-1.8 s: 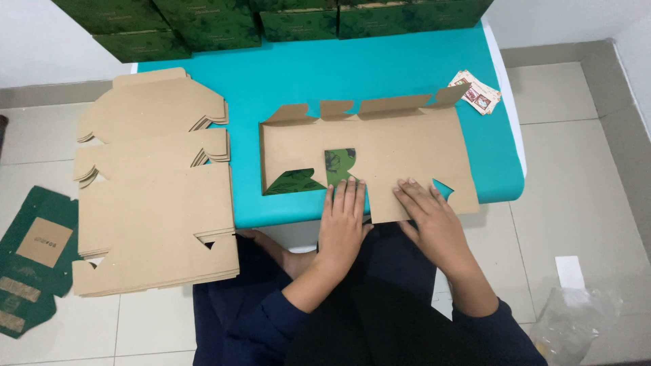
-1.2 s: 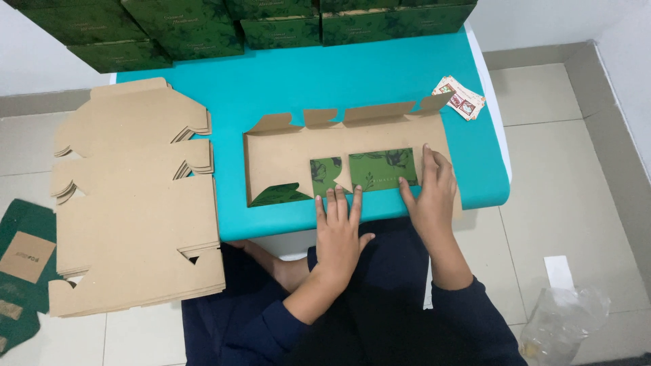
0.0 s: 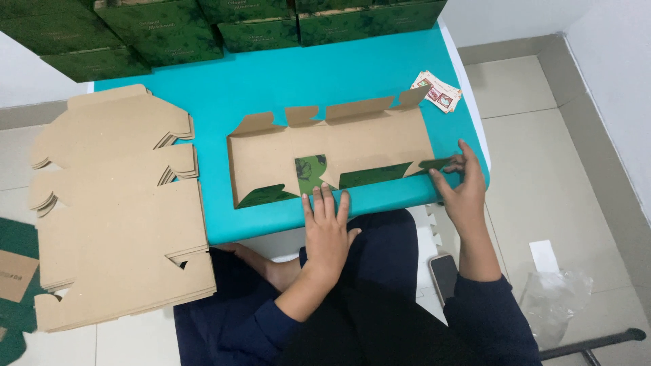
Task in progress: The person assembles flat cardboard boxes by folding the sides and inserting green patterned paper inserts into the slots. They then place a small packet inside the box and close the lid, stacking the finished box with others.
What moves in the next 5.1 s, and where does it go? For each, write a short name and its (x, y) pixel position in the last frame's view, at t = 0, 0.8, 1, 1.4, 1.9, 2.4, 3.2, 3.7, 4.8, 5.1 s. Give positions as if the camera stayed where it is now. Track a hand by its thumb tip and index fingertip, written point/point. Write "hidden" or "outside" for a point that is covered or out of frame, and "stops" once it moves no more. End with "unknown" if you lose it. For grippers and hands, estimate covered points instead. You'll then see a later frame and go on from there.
green and brown cardboard box: (334, 153) (326, 150) (314, 145) (314, 137) (312, 136) (307, 138) (309, 136) (313, 130) stops
left hand: (359, 233)/(344, 190) (359, 225)/(334, 179) (350, 206)/(316, 165) (346, 169)/(333, 143) (346, 170)/(340, 155) (345, 171)/(343, 158) (307, 173)/(305, 175) (334, 160)/(333, 158) (343, 165)/(336, 163) (327, 170)/(325, 168)
right hand: (432, 171)/(462, 142) (423, 175)/(424, 172) (395, 166)/(394, 149) (384, 163)/(382, 156) (389, 157)/(385, 150) (368, 169)/(371, 155) (364, 167)/(370, 148) (366, 167)/(368, 150) (365, 170)/(360, 166) (423, 136)/(414, 130)

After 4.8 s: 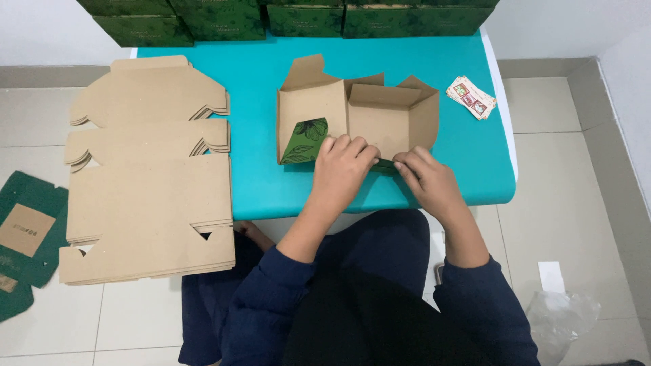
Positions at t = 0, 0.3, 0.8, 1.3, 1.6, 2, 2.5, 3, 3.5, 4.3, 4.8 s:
green and brown cardboard box: (354, 120) (357, 119) (350, 120) (355, 102) (358, 104) (367, 111) (370, 109) stops
left hand: (376, 159)/(370, 156) (360, 161)/(359, 158) (349, 165)/(339, 140) (341, 171)/(340, 161) (343, 166)/(339, 159) (343, 166)/(340, 159) (344, 173)/(340, 166) (343, 172)/(343, 164) (339, 164)/(335, 158) (342, 161)/(339, 159) (354, 170)/(350, 163)
right hand: (397, 166)/(392, 162) (461, 139)/(452, 131) (392, 191)/(382, 179) (367, 156)/(364, 139) (371, 152)/(371, 144) (373, 155)/(379, 150) (371, 159)/(374, 153) (375, 155)/(367, 148) (364, 160)/(356, 149) (373, 157)/(359, 146) (371, 160)/(362, 155)

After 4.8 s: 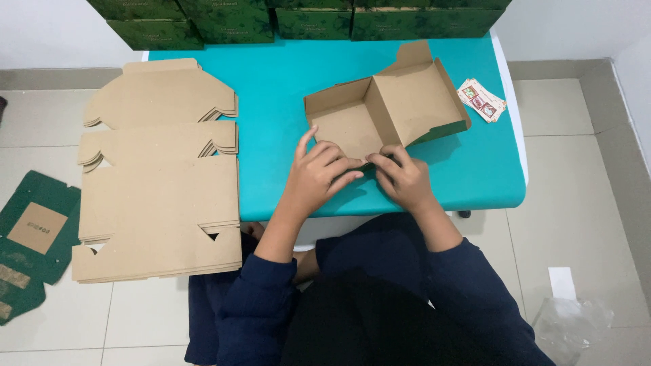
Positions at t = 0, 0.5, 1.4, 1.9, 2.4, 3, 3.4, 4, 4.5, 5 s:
green and brown cardboard box: (380, 110) (362, 127) (362, 126) (361, 124) (361, 123) (360, 125) (367, 125) (368, 143) stops
small printed packet: (481, 101) (481, 101) (485, 97) (389, 134) (349, 167) (353, 175) stops
left hand: (362, 172)/(358, 165) (348, 190)/(330, 141) (354, 192)/(335, 151) (355, 193)/(329, 149) (355, 199)/(330, 151) (296, 95)/(301, 82) (317, 100)/(298, 72) (321, 149)/(313, 116) (317, 151)/(312, 118) (310, 148)/(311, 115)
right hand: (379, 162)/(369, 157) (408, 133)/(390, 128) (497, 107)/(496, 115) (395, 127)/(385, 107) (348, 158)/(333, 146) (430, 58)/(423, 57) (419, 104)/(421, 76) (420, 128)/(419, 125) stops

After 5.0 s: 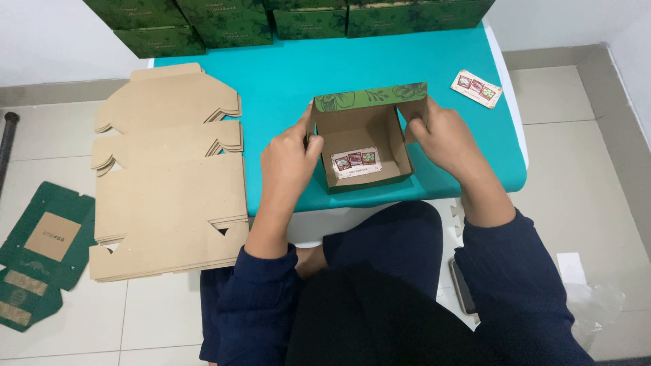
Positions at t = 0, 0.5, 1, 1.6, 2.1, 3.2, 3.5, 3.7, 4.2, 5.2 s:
green and brown cardboard box: (366, 134) (366, 140) (365, 140) (365, 140) (367, 145) (365, 149) (364, 151) (363, 150) (215, 80) outside
left hand: (312, 139)/(311, 107) (316, 151)/(311, 116) (317, 151)/(313, 116) (316, 150)/(311, 115) (319, 155)/(314, 117) (333, 188)/(336, 181) (333, 190)/(333, 186) (331, 191)/(330, 182) (245, 186)/(175, 143) outside
right hand: (415, 119)/(418, 111) (416, 121)/(415, 110) (416, 119)/(413, 111) (417, 120)/(416, 112) (410, 140)/(409, 107) (411, 171)/(407, 165) (401, 184)/(403, 169) (397, 184)/(401, 176) (285, 108)/(288, 87) outside

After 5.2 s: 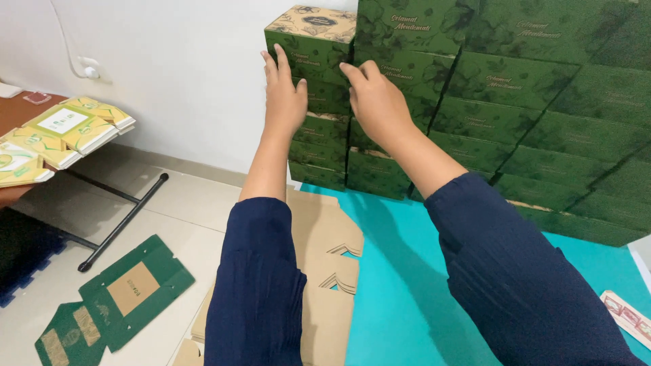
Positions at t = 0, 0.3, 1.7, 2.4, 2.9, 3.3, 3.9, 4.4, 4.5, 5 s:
flat cardboard box blank: (310, 280) (310, 280) (287, 305) (355, 318) (487, 319) (493, 312) (483, 305) (485, 304) (485, 304) (497, 331)
left hand: (302, 78)/(275, 46) (306, 110)/(287, 73) outside/(184, 360) outside outside outside outside outside/(461, 339) outside/(461, 340) outside
right hand: (355, 88)/(344, 64) (344, 125)/(339, 101) outside/(312, 363) outside outside outside/(525, 358) outside outside/(487, 358) outside/(485, 357) outside

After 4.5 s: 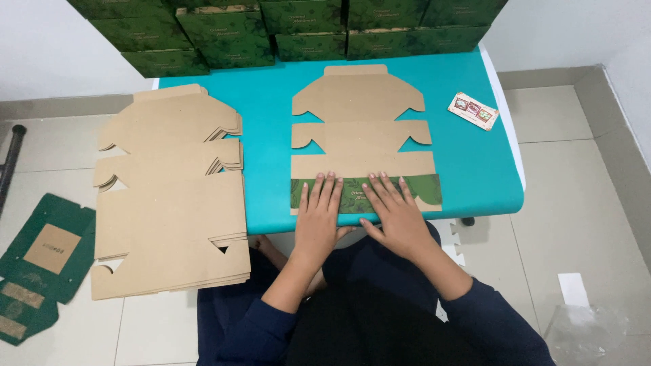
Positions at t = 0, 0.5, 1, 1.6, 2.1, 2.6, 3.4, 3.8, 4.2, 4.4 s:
flat cardboard box blank: (362, 144) (366, 162) (366, 159) (367, 157) (365, 156) (373, 158) (367, 152) stops
left hand: (354, 230)/(342, 179) (380, 260)/(387, 253) (378, 230)/(357, 185) (368, 235)/(359, 185) (319, 181)/(291, 163) (317, 192)/(318, 175) (367, 232)/(353, 190) (360, 242)/(353, 191) stops
right hand: (360, 221)/(362, 186) (400, 209)/(388, 199) (376, 156)/(368, 138) (355, 220)/(365, 183) (378, 207)/(389, 176) (380, 207)/(391, 175) (368, 197)/(367, 172) (378, 208)/(383, 181) (362, 211)/(365, 184) (390, 204)/(392, 181)

